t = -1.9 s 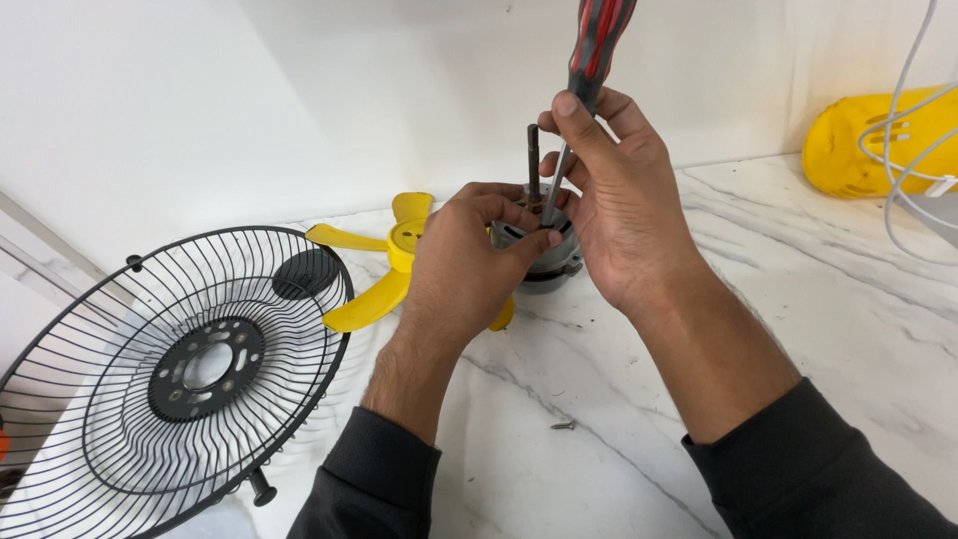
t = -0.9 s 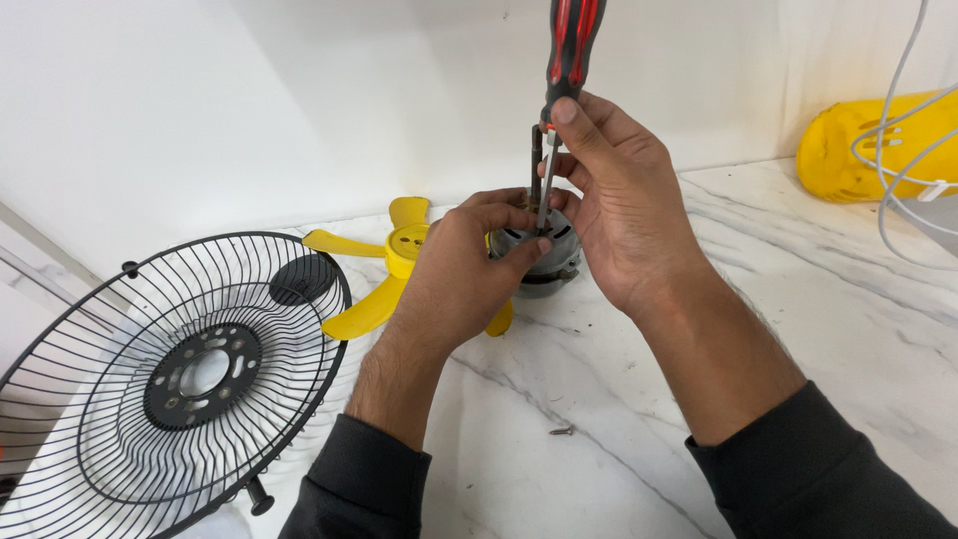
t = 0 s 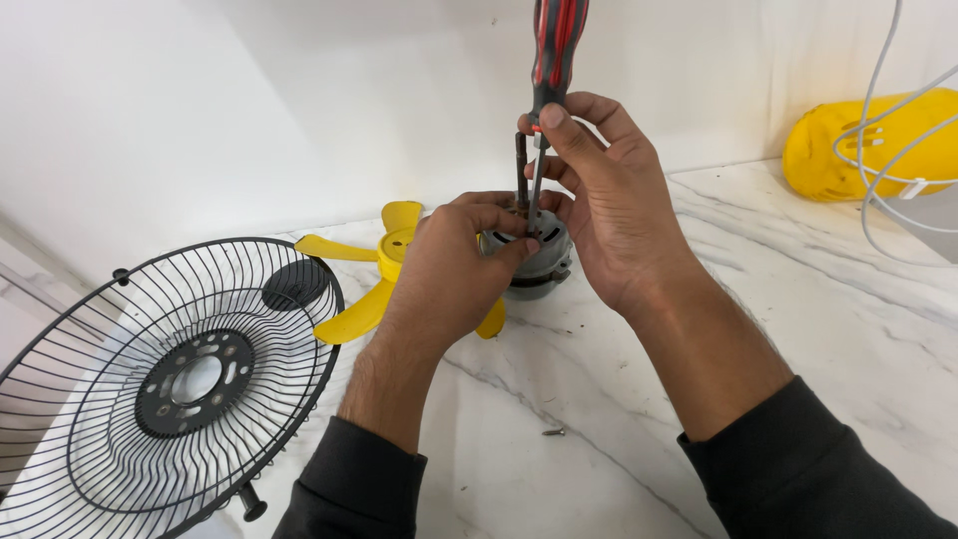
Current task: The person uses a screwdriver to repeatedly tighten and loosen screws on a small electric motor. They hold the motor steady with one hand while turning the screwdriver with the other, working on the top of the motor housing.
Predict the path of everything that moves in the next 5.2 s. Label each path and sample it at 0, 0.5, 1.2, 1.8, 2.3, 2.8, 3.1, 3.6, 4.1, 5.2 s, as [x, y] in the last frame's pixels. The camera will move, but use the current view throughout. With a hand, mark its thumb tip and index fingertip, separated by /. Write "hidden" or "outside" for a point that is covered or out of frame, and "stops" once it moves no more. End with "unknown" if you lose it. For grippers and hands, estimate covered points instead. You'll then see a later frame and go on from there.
red and black screwdriver: [548, 93] [548, 94] [556, 94] [555, 90] [568, 86] [557, 89] [555, 88] [564, 92] [585, 93] [566, 99]
right hand: [548, 112]/[555, 101] [545, 114]/[536, 102] [541, 113]/[539, 115] [555, 106]/[547, 110] [557, 105]/[558, 101] [562, 100]/[559, 103] [555, 102]/[545, 110] [562, 108]/[558, 102] [582, 106]/[568, 100] [574, 110]/[566, 110]

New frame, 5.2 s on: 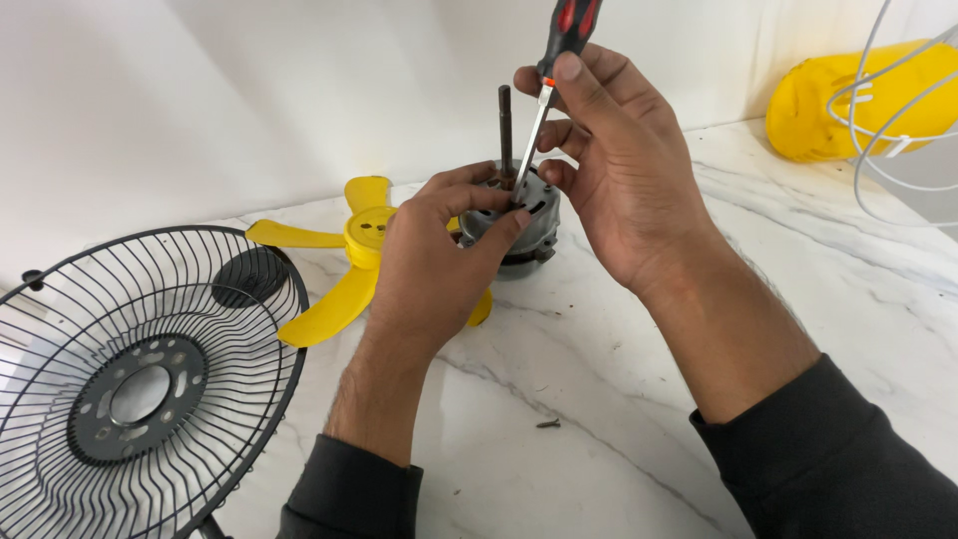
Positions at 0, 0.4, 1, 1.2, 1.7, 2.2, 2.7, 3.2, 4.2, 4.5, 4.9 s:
right hand: [571, 62]/[558, 66] [574, 58]/[544, 50] [558, 63]/[549, 64] [558, 67]/[556, 43] [540, 78]/[562, 58] [551, 70]/[560, 39] [544, 67]/[556, 51] [548, 72]/[557, 40] [566, 54]/[565, 51] [550, 66]/[557, 42] [562, 62]/[555, 50]

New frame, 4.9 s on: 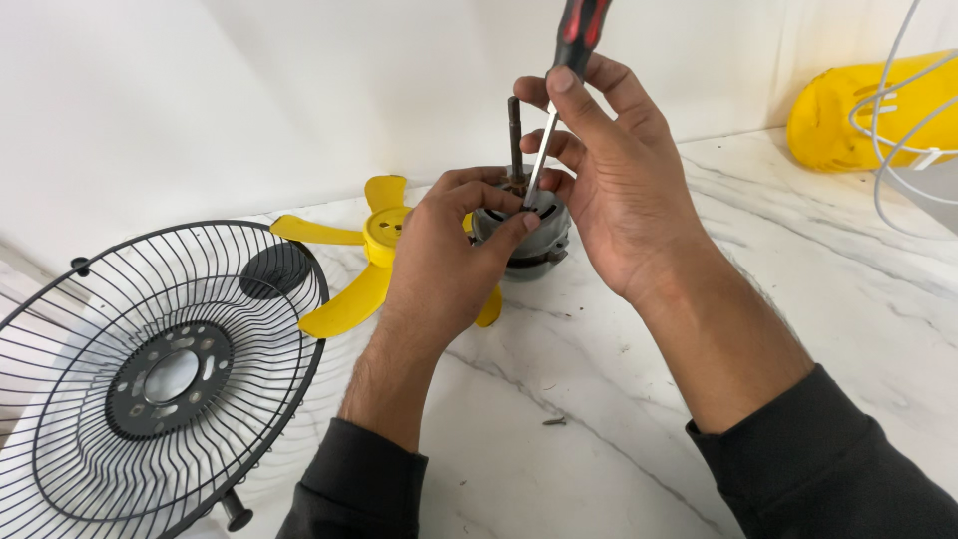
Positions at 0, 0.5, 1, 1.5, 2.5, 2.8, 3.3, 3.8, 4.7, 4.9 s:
red and black screwdriver: [569, 60] [549, 64] [552, 62] [572, 65] [541, 72] [552, 68] [579, 60] [567, 65] [597, 52] [632, 44]
right hand: [562, 81]/[559, 69] [558, 78]/[560, 75] [547, 82]/[547, 71] [554, 73]/[555, 81] [538, 97]/[545, 83] [542, 88]/[543, 84] [552, 79]/[557, 74] [548, 85]/[553, 76] [600, 62]/[589, 66] [642, 52]/[625, 70]

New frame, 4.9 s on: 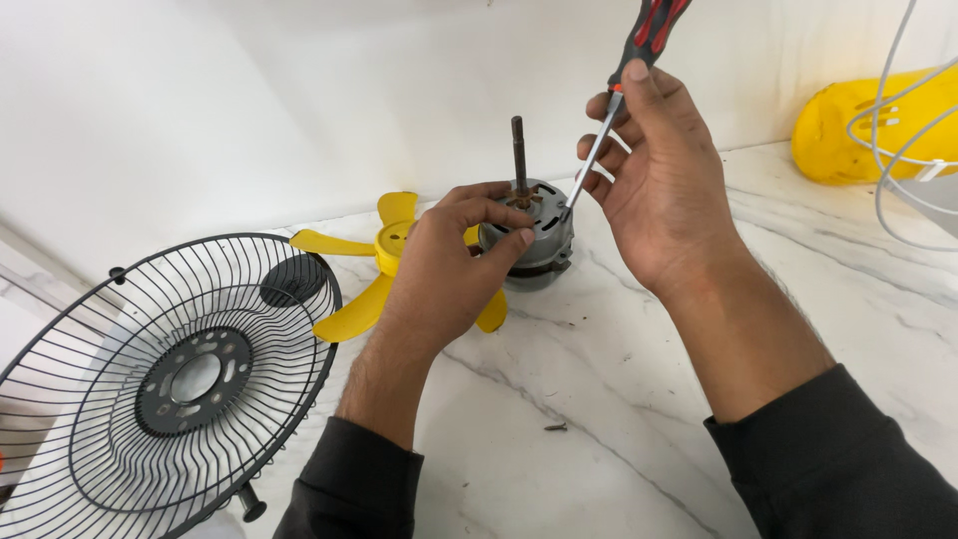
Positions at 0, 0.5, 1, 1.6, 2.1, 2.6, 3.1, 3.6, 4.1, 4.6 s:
red and black screwdriver: [632, 61] [604, 149] [606, 156] [608, 154] [618, 153] [635, 144] stops
right hand: [641, 69]/[626, 85] [607, 154]/[598, 176] [616, 158]/[590, 168] [611, 158]/[594, 175] [628, 149]/[604, 171] [641, 133]/[620, 149] [651, 137]/[638, 147] [651, 134]/[636, 143] stops

